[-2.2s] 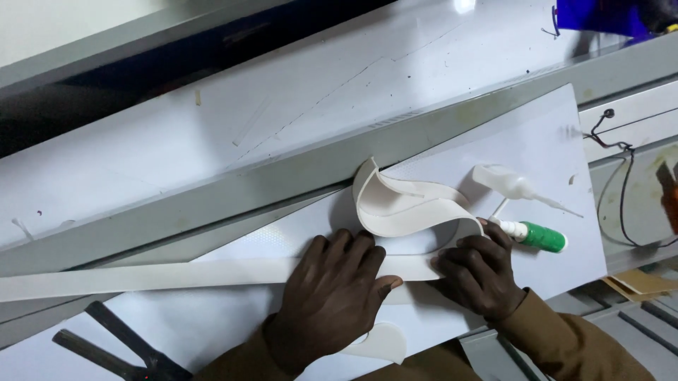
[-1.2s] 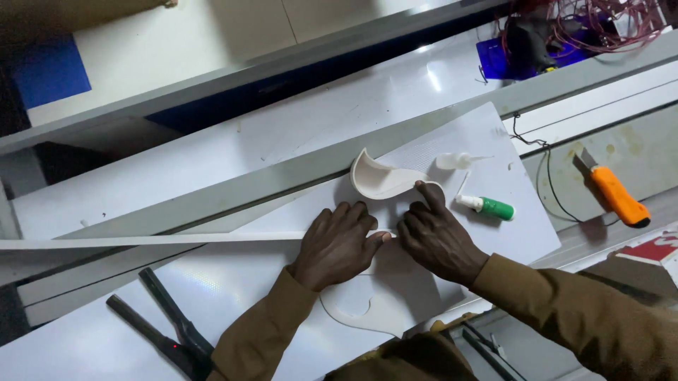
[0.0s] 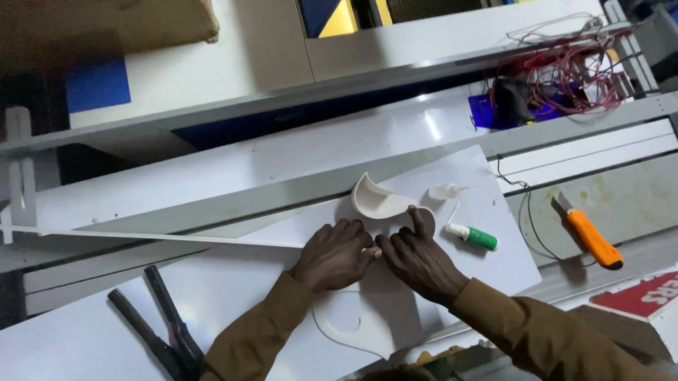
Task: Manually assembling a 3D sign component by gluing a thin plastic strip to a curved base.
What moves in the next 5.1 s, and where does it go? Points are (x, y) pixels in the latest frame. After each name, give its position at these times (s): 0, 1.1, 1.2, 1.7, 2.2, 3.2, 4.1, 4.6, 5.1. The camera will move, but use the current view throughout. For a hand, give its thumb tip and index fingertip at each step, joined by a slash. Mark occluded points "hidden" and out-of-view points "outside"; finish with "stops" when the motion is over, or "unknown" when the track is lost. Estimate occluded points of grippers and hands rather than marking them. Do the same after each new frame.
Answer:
long white plastic strip: (275, 243) (271, 251) (270, 250) (270, 250) (273, 246) (276, 240) (296, 257) (294, 255) (297, 243)
left hand: (378, 248)/(367, 248) (380, 250)/(362, 253) (381, 250)/(364, 252) (374, 258)/(367, 256) (377, 250)/(368, 253) (380, 249)/(363, 241) (384, 251)/(392, 246) (383, 251)/(390, 245) (400, 256)/(394, 250)
right hand: (393, 252)/(385, 246) (399, 252)/(396, 253) (399, 252)/(394, 246) (407, 253)/(387, 246) (403, 247)/(405, 250) (417, 263)/(414, 250) (408, 301)/(434, 260) (404, 297)/(433, 253) (406, 280)/(429, 235)

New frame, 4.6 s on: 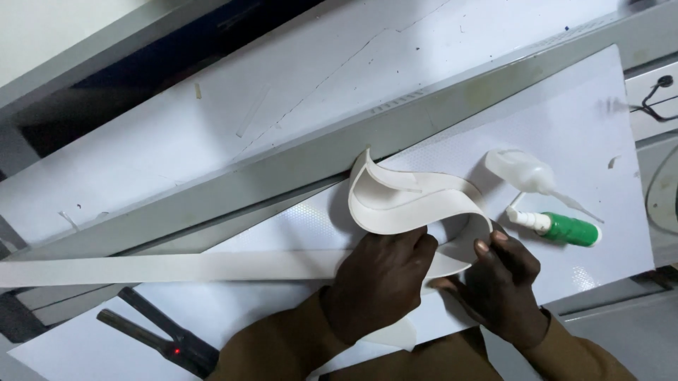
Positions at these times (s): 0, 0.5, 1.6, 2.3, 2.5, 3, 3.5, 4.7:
long white plastic strip: (286, 266) (282, 266) (248, 293) (249, 264) (246, 266) (249, 259) (251, 267) (266, 264)
translucent glue bottle: (523, 173) (523, 173) (531, 345) (481, 322) (480, 327) (474, 326) (462, 329) (468, 315)
left hand: (407, 261)/(417, 256) (432, 284)/(423, 263) (435, 276)/(401, 275) (427, 257)/(411, 249) (428, 262)/(413, 254) (428, 252)/(415, 246) (432, 262)/(409, 256) (441, 273)/(421, 266)
right hand: (438, 286)/(485, 246) (441, 284)/(481, 241) (522, 373)/(557, 375) (490, 340)/(485, 357) (495, 347)/(479, 362) (484, 344)/(473, 356) (471, 351)/(464, 364) (475, 335)/(471, 347)

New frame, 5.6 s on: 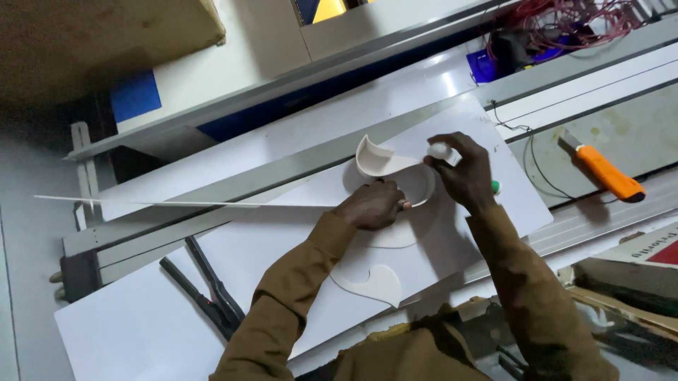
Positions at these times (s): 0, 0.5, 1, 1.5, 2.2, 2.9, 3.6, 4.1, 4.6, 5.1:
translucent glue bottle: (440, 152) (426, 146) stops
green and white spray bottle: (495, 187) (460, 182) (454, 241) (437, 240) (459, 219) (478, 195) stops
right hand: (420, 159)/(430, 142) (453, 186)/(462, 163) (470, 243)/(436, 238) (425, 231)/(432, 241) (454, 215)/(455, 220) (416, 236)/(426, 202) (414, 236)/(424, 205) (414, 236)/(426, 204) (414, 237)/(425, 202) (414, 237)/(419, 212)

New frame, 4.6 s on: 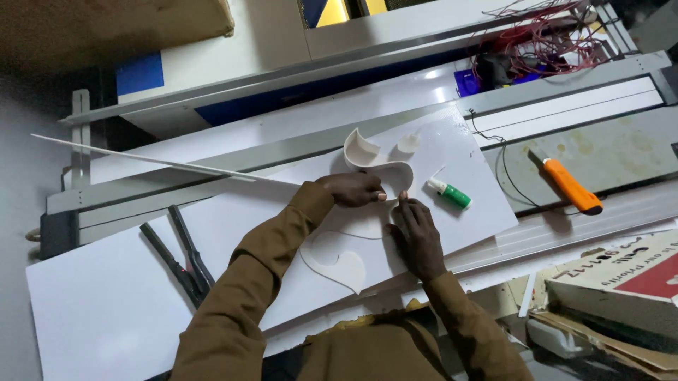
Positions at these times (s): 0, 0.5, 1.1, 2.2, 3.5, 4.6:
long white plastic strip: (286, 183) (283, 183) (277, 183) (278, 185) (269, 184) (248, 196)
left hand: (386, 198)/(371, 203) (389, 199)/(363, 205) (388, 198)/(362, 204) (352, 206)/(352, 192) (331, 196)/(331, 192) (299, 199)/(301, 197)
right hand: (389, 225)/(401, 191) (388, 225)/(395, 201) (383, 229)/(385, 205) (380, 226)/(380, 202) (380, 227)/(386, 202) (373, 217)/(372, 200)

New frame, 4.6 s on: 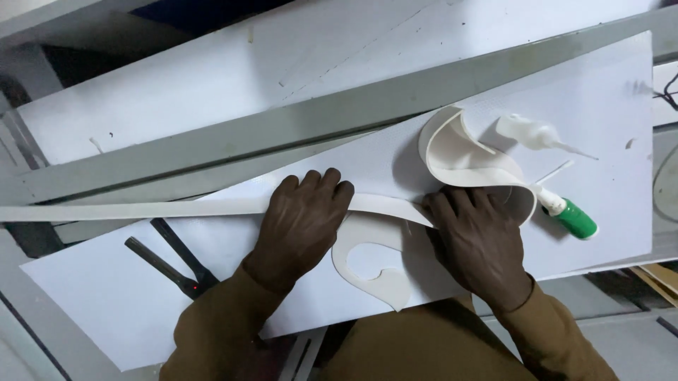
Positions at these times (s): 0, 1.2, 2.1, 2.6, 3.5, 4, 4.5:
long white plastic strip: (254, 205) (307, 168) (314, 179) (311, 177) (307, 172) (313, 186) (327, 196)
white S-shaped sign base: (394, 233) (403, 241) (416, 252) (417, 248) (416, 247) (428, 248) (428, 249)
left hand: (329, 206)/(332, 204) (396, 201)/(401, 210) (388, 196)/(401, 208) (393, 197)/(403, 209) (391, 200)/(413, 202) (406, 229)/(415, 235) (408, 267)/(413, 238)
right hand: (435, 228)/(438, 206) (434, 231)/(436, 216) (497, 253)/(535, 231) (515, 248)/(534, 213) (513, 251)/(536, 221) (508, 241)/(539, 215) (514, 248)/(539, 219)

